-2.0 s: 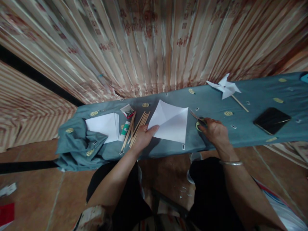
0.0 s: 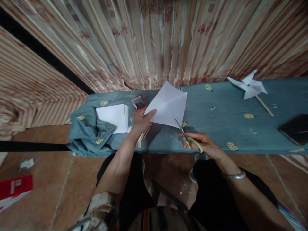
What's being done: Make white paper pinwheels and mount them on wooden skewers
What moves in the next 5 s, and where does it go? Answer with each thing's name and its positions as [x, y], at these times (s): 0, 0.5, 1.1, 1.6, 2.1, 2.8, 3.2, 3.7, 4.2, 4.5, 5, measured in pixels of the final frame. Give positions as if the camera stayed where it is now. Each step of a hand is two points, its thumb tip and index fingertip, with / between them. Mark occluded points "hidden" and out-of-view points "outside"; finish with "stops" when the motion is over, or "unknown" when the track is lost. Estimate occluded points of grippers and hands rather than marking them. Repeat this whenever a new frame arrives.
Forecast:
creased white paper square: [168, 105] [168, 105] [171, 108] [172, 108] [173, 109] [175, 111] [175, 112] [176, 113] [176, 114] [169, 107] [180, 127]
green-handled scissors: [186, 137] [185, 136] [185, 135] [184, 135] [185, 134] [186, 135] [186, 135] [186, 135] [186, 135] [188, 138] [218, 120]
left hand: [156, 110]/[156, 110] [156, 111]/[156, 111] [160, 113]/[158, 117] [159, 113]/[157, 118] [161, 115]/[159, 121] [163, 116]/[160, 122] [164, 117]/[160, 123] [164, 118]/[161, 124] [165, 118]/[162, 123] [158, 113]/[156, 118] [169, 127]/[163, 132]
right hand: [187, 145]/[178, 136] [185, 142]/[177, 136] [185, 142]/[176, 136] [184, 142]/[177, 136] [184, 141]/[178, 138] [184, 141]/[179, 139] [184, 141]/[178, 140] [184, 141]/[178, 140] [183, 141]/[178, 140] [189, 149]/[183, 144] [202, 128]/[208, 117]

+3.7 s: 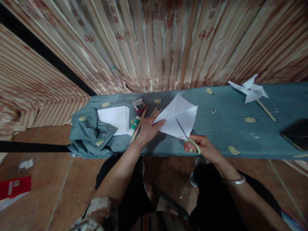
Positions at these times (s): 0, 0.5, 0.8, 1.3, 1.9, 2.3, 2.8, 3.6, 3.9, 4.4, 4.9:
creased white paper square: [177, 116] [177, 117] [170, 110] [181, 130] [188, 127] [187, 116] [183, 110] [169, 99] [169, 99] [174, 102] [173, 102]
green-handled scissors: [187, 138] [187, 139] [189, 142] [219, 123] [213, 124] [211, 118] [207, 119] [191, 132] [181, 144] stops
left hand: [165, 121]/[162, 127] [166, 121]/[163, 126] [159, 115]/[157, 120] [170, 130]/[164, 135] [174, 122]/[169, 112] [193, 140]/[189, 125] [184, 125]/[181, 123] [173, 113]/[166, 104] [172, 112]/[164, 102] [175, 114]/[168, 104] [176, 114]/[167, 105]
right hand: [185, 144]/[179, 143] [184, 145]/[179, 143] [190, 153]/[184, 147] [203, 132]/[209, 121] [202, 130]/[206, 123] [198, 124]/[203, 120] [193, 121]/[198, 123] [187, 135]/[181, 132] [175, 151]/[171, 145] [177, 148]/[174, 144] [176, 148]/[174, 144]

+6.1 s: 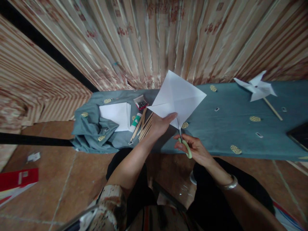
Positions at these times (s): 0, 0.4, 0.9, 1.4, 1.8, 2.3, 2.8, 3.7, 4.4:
creased white paper square: [175, 101] [174, 100] [173, 101] [174, 100] [177, 102] [178, 104] [180, 104] [181, 107] [181, 108]
green-handled scissors: [182, 139] [182, 138] [181, 138] [181, 137] [182, 136] [183, 135] [184, 135] stops
left hand: [177, 113]/[168, 102] [176, 112]/[168, 103] [175, 112]/[169, 104] [173, 113]/[170, 108] [175, 116]/[172, 112] [176, 117]/[173, 113] [177, 119]/[175, 114] [178, 121]/[176, 116] [180, 121]/[177, 118]

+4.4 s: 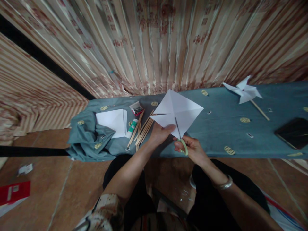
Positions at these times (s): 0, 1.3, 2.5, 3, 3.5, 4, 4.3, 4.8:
creased white paper square: [175, 113] [175, 114] [169, 110] [183, 125] [187, 117] [176, 117] [170, 111] [163, 106]
green-handled scissors: [180, 138] [181, 138] [210, 130] [210, 123] [213, 121] [200, 123] [192, 129] [182, 139]
left hand: [175, 126]/[172, 123] [175, 127]/[173, 124] [168, 123]/[164, 117] [173, 134]/[174, 134] [172, 121]/[177, 125] [181, 126]/[175, 119] [170, 120]/[165, 111] [164, 115]/[160, 110]
right hand: [173, 144]/[174, 143] [174, 143]/[174, 144] [206, 134]/[198, 131] [198, 127]/[200, 124] [199, 124]/[201, 120] [186, 126]/[189, 124] [188, 128]/[184, 130] [182, 144]/[177, 146]

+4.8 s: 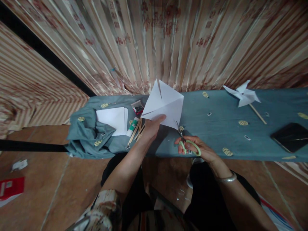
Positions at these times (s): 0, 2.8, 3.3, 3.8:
creased white paper square: [165, 106] [168, 110] stops
left hand: [166, 115]/[162, 109] [169, 119]/[163, 113] [169, 119]/[164, 111] [172, 122]/[167, 112]
right hand: [183, 144]/[177, 146] [178, 146]/[176, 144] stops

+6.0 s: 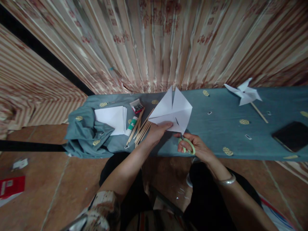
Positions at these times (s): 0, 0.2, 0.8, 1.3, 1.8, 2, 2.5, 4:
left hand: [173, 123]/[170, 123] [173, 123]/[170, 122] [173, 123]/[170, 120] [174, 123]/[171, 119] [174, 123]/[171, 117] [174, 124]/[171, 116] [176, 126]/[172, 122] [176, 125]/[172, 122]

